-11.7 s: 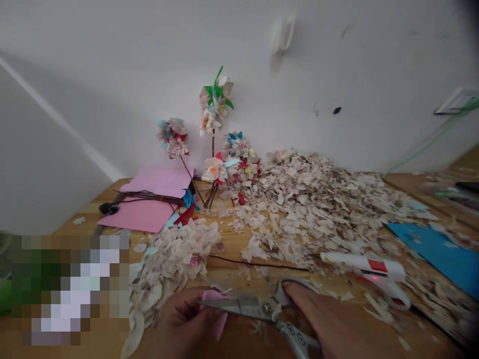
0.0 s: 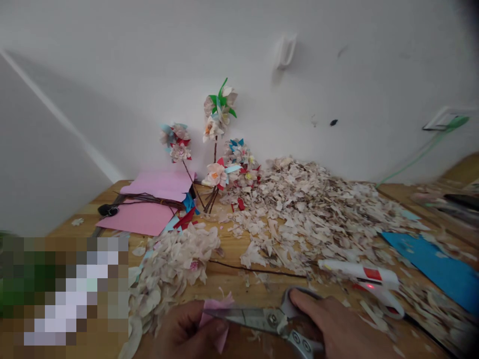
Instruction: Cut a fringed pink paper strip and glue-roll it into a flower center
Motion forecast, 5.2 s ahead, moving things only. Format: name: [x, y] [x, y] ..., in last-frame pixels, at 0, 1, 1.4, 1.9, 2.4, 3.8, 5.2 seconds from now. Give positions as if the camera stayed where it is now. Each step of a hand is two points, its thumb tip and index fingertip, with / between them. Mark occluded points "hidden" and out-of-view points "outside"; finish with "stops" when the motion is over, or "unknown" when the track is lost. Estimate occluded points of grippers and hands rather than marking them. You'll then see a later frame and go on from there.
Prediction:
right hand: [299, 354]/[288, 319] [303, 350]/[286, 313] [305, 347]/[289, 316] [301, 347]/[289, 315] [296, 345]/[289, 322] [303, 347]/[284, 310] [314, 350]/[288, 312]

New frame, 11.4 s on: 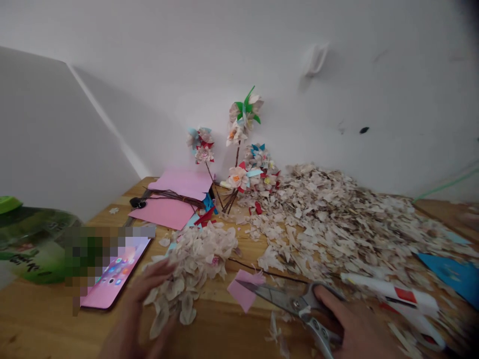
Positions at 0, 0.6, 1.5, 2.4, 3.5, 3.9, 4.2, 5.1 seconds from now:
silver scissors: [295, 303] [288, 310] [290, 317] stops
small fringed pink paper strip: [245, 288] [241, 287] [238, 301] [239, 305] [241, 307] [238, 302] stops
left hand: [182, 308]/[184, 277] [253, 303]/[247, 296] [250, 300]/[247, 323] [243, 308]/[243, 332] [253, 309]/[242, 333] [245, 306]/[243, 329] [244, 308]/[244, 329] [247, 312]/[250, 327]
right hand: [323, 348]/[309, 313] [322, 343]/[305, 308] [314, 352]/[299, 309] [321, 358]/[299, 321] outside/[307, 321] [323, 354]/[309, 332] [325, 358]/[305, 330] [322, 356]/[311, 332]

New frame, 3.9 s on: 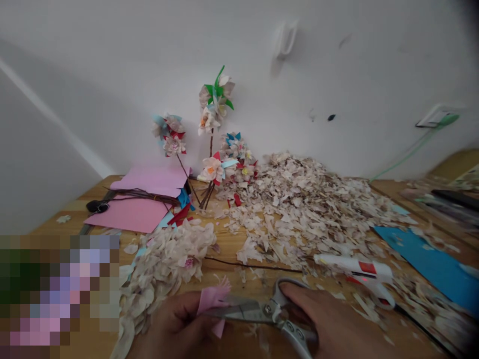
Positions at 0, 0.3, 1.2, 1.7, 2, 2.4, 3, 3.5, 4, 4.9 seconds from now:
left hand: [220, 309]/[219, 336] [221, 312]/[220, 335] [222, 317]/[225, 334] [223, 318]/[224, 337] [226, 316]/[222, 340] [225, 314]/[225, 334] [222, 316]/[224, 332] [223, 315]/[221, 336] [222, 314]/[221, 329] [228, 316]/[225, 335]

